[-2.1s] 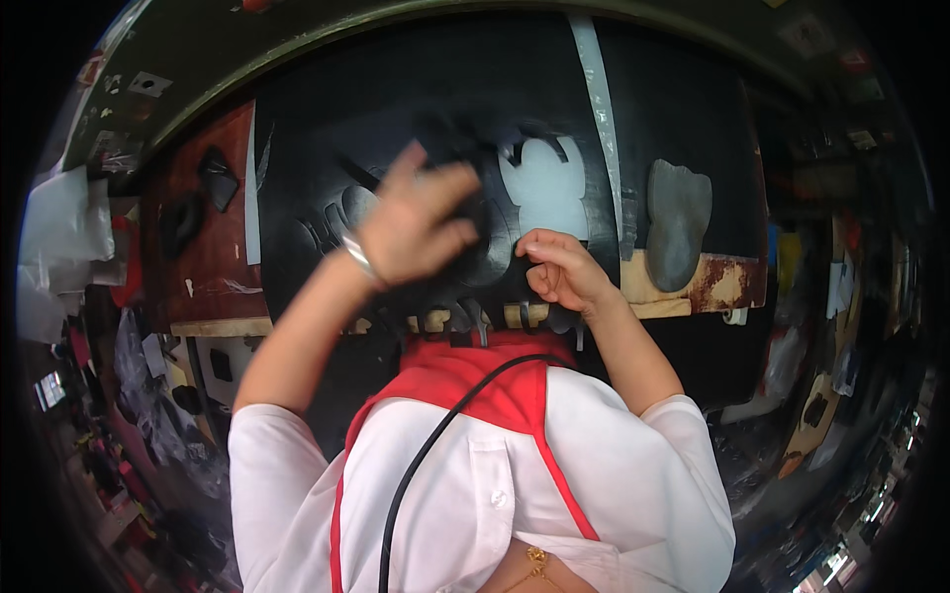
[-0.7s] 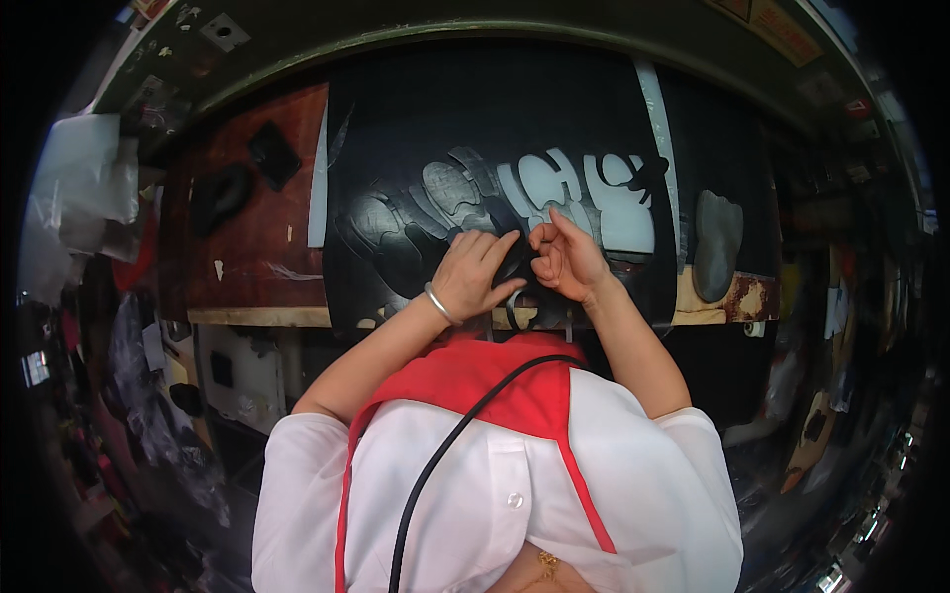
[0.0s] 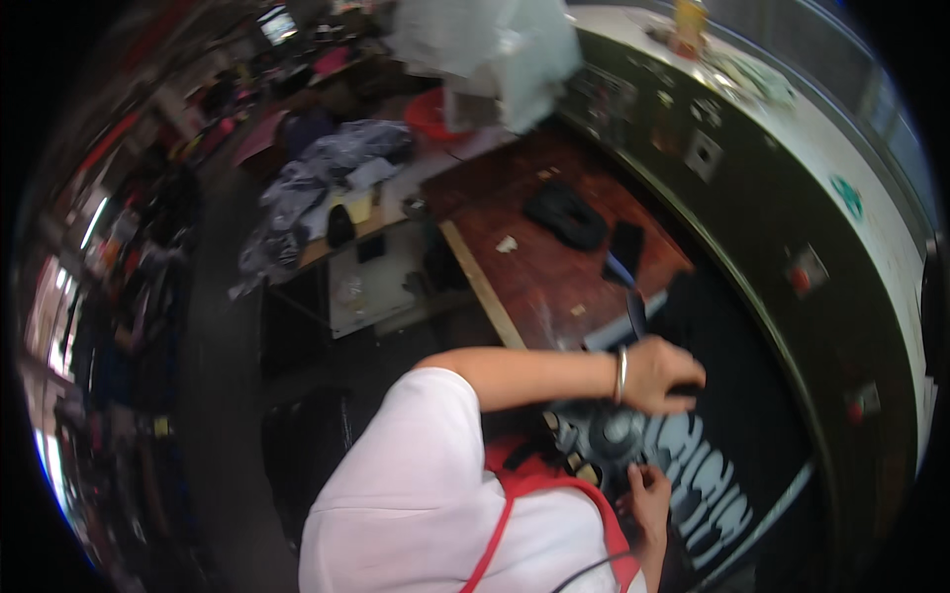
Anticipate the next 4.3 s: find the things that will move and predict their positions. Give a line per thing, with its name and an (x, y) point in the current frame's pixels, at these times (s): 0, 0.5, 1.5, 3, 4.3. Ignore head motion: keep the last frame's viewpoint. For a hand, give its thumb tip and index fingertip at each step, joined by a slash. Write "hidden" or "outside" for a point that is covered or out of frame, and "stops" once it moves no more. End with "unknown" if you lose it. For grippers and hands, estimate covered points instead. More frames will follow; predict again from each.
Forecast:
grey metal cutting die: outside outside outside (745, 574) (730, 318)
large black leather sheet: (712, 430) (711, 426) (697, 419) (710, 418) (738, 380)
bunch of black U-shaped cut pieces: (675, 363) (625, 380) (574, 201) (583, 191) (583, 191)
left hand: (684, 406)/(696, 383) (643, 407)/(648, 392) (600, 248)/(602, 224) (643, 378)/(662, 350) (641, 310)/(640, 295)
right hand: (634, 466)/(634, 474) (640, 447)/(654, 444) (652, 495)/(670, 482) (719, 585)/(739, 592) (847, 409)/(841, 413)

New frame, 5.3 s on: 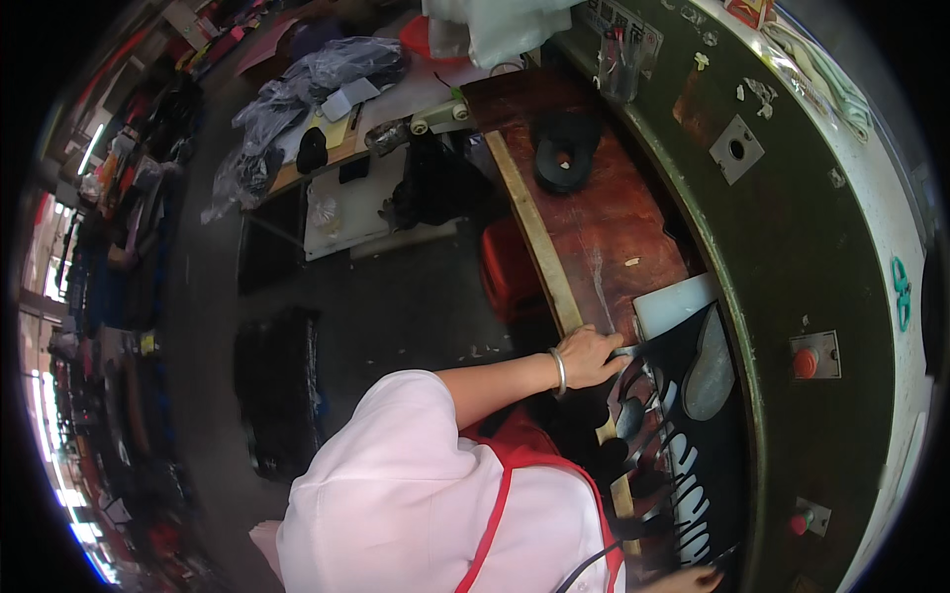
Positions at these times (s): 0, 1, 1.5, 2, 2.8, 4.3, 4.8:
grey metal cutting die: (710, 368) (701, 419) (707, 413) (713, 407) (688, 487) (709, 468) (693, 540)
large black leather sheet: (690, 452) (652, 454) (704, 432) (681, 435) (643, 458) (667, 453) (653, 456)
sliding wooden press table with cutting board: (661, 408) (593, 401) (630, 408) (628, 415) (574, 426) (600, 428) (572, 439)
left hand: (627, 360)/(617, 347) (559, 360)/(552, 348) (650, 310)/(634, 307) (620, 317)/(607, 318) (528, 361)/(519, 351) (584, 326)/(568, 323) (532, 351)/(525, 335)
right hand: (722, 550)/(727, 557) (682, 455)/(728, 459) (760, 513)/(763, 527) (672, 584)/(661, 582) (650, 505)/(702, 520) (675, 507)/(714, 521) (652, 544)/(689, 566)

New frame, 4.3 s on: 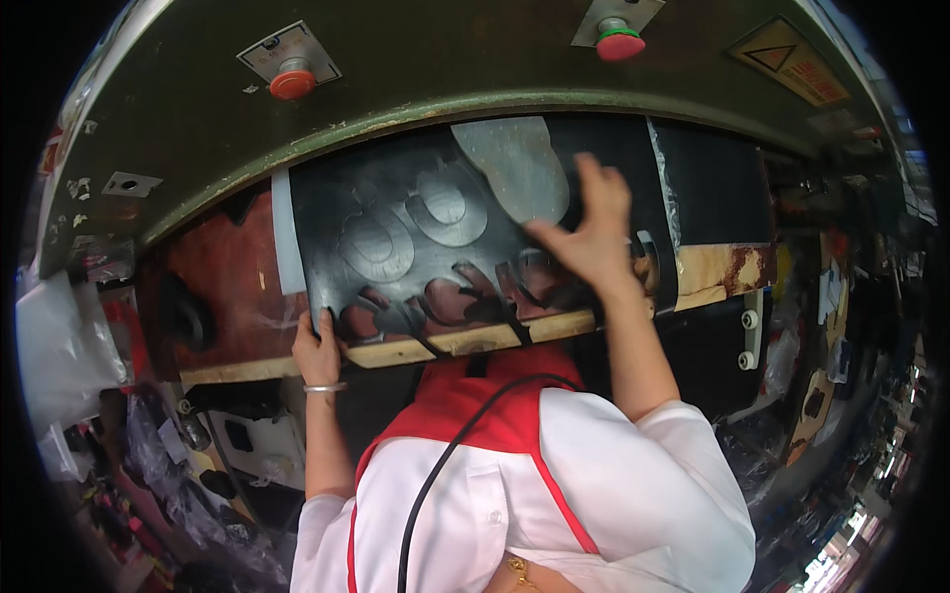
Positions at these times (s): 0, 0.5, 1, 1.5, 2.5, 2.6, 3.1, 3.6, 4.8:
grey metal cutting die: (517, 169) (617, 204) (589, 122) (574, 148) (539, 209) (416, 201) (372, 180) hidden (447, 202)
large black leather sheet: (475, 230) (481, 246) (467, 211) (477, 174) (477, 264) (477, 264) (468, 242) (463, 210) (489, 280)
sliding wooden press table with cutting board: (468, 267) (474, 296) (463, 240) (473, 210) (417, 300) (416, 296) (419, 273) (430, 233) (438, 302)
left hand: (320, 312)/(323, 319) (341, 366)/(332, 363) (314, 265)/(299, 269) (293, 226)/(295, 233) (371, 396)/(360, 394) (373, 398)/(363, 400) (350, 340)/(343, 351) (309, 255)/(312, 268) (360, 393)/(359, 404)
right hand: (560, 220)/(599, 170) (604, 258)/(658, 213) (594, 64)/(619, 71) (658, 166)/(656, 171) (540, 299)/(589, 217) (440, 274)/(464, 195) (563, 97)/(581, 97) (642, 132)/(669, 126) (458, 266)/(473, 187)

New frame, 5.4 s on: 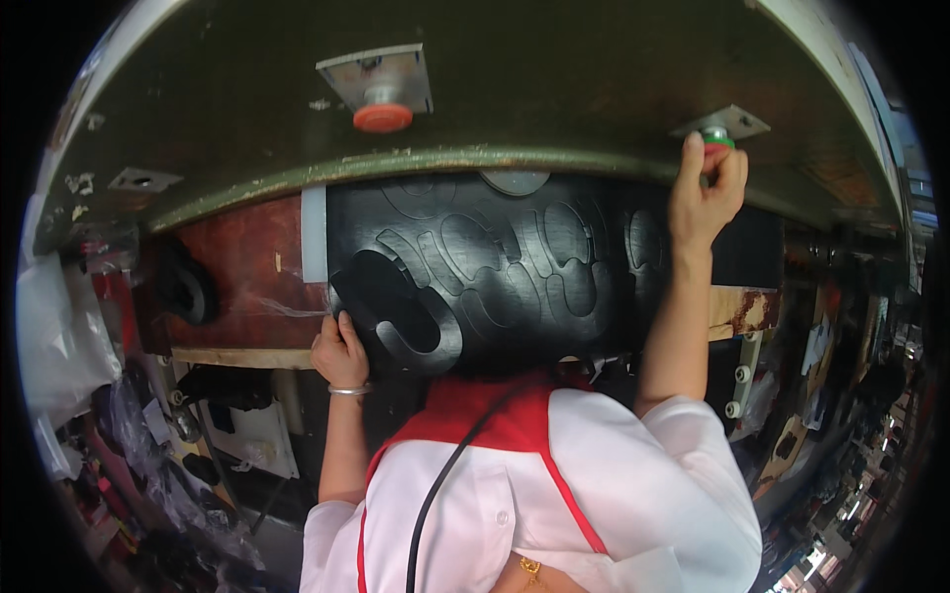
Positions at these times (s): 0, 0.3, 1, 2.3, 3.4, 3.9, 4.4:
grey metal cutting die: (515, 181) (515, 181) (515, 181) hidden (625, 234) (671, 221) hidden
large black leather sheet: (502, 267) (503, 255) (511, 292) (469, 235) (506, 295) (491, 275) (480, 241)
sliding wooden press table with cutting board: (475, 274) (475, 269) (485, 308) (546, 250) (499, 323) (488, 299) (513, 251)
left hand: (343, 310)/(343, 326) (329, 280)/(329, 294) (339, 376)/(337, 367) (310, 254)/(302, 243) (349, 401)/(340, 392) (335, 347)/(328, 343) (302, 243)/(301, 244)
right hand: (681, 132)/(699, 166) (695, 215)/(714, 214) (520, 289)/(559, 235) (666, 192)/(698, 188) (625, 297)/(659, 265) (662, 213)/(711, 209) (653, 177)/(685, 178)

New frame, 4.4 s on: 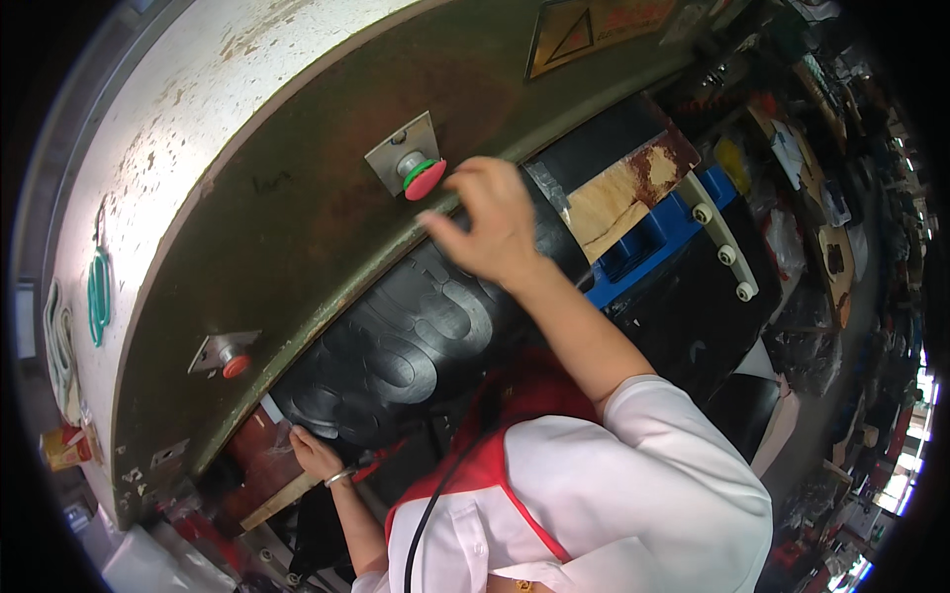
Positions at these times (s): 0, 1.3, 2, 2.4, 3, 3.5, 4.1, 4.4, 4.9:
grey metal cutting die: hidden (538, 238) (699, 282) stops
large black leather sheet: (416, 334) (485, 336) (505, 373) (503, 375) (500, 401) (505, 405) (503, 408) (497, 412) (487, 412)
bunch of black U-shaped cut pieces: hidden hidden (520, 433) (614, 387) (619, 395) (506, 465) (560, 444) (440, 507) (496, 484)
sliding wooden press table with cutting board: (438, 326) (480, 373) stops
left hand: (293, 425)/(298, 423) (399, 420)/(366, 404) (528, 422)/(515, 404) (633, 405)/(625, 381) (640, 412)/(624, 385) (457, 489)/(469, 485) (588, 457)/(577, 441) (377, 521)/(396, 530) (542, 494)/(520, 480)
right hand: (443, 212)/(468, 185) (553, 279)/(564, 233) (659, 360)/(648, 354) (653, 357)/(647, 327) (662, 371)/(643, 347) (598, 417)/(604, 409) (600, 396)/(608, 432) (601, 425)/(606, 416) (534, 447)/(548, 474)

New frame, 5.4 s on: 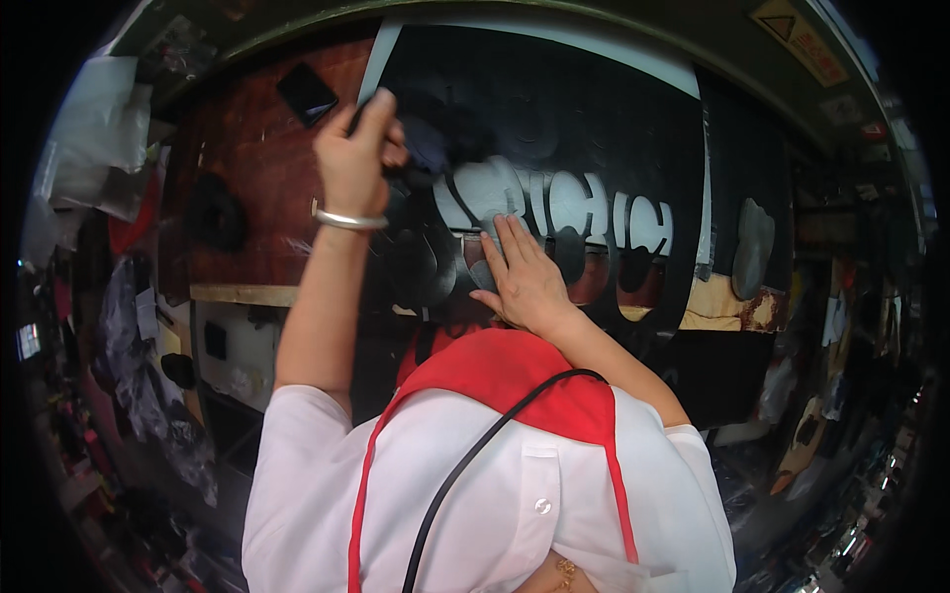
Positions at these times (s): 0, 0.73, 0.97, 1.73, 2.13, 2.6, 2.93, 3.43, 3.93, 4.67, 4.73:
large black leather sheet: (534, 170) (514, 160) (513, 178) (533, 183) (549, 206) (559, 202) (548, 205) (539, 210) (522, 222) stops
bunch of black U-shaped cut pieces: (416, 141) (391, 218) (260, 116) (570, 182) (617, 170) (636, 196) (608, 18) (593, 204) (571, 130) (557, 132) (558, 135)
left hand: (388, 101)/(391, 116) (374, 227)/(384, 210) (189, 88)/(190, 115) (567, 253)/(598, 224) (627, 236)/(639, 189) (650, 185)/(645, 185) outside (586, 271)/(612, 239) (548, 89)/(548, 103) (566, 102)/(553, 98) (568, 106)/(554, 99)
right hand: (475, 288)/(484, 234) (443, 259)/(456, 294) (408, 343)/(429, 347) (667, 278)/(682, 271) (665, 274)/(664, 237) (626, 264)/(661, 223) (612, 270)/(643, 226) (631, 233)/(615, 254) (535, 276)/(560, 228) (573, 190)/(586, 187) (565, 182)/(576, 187)

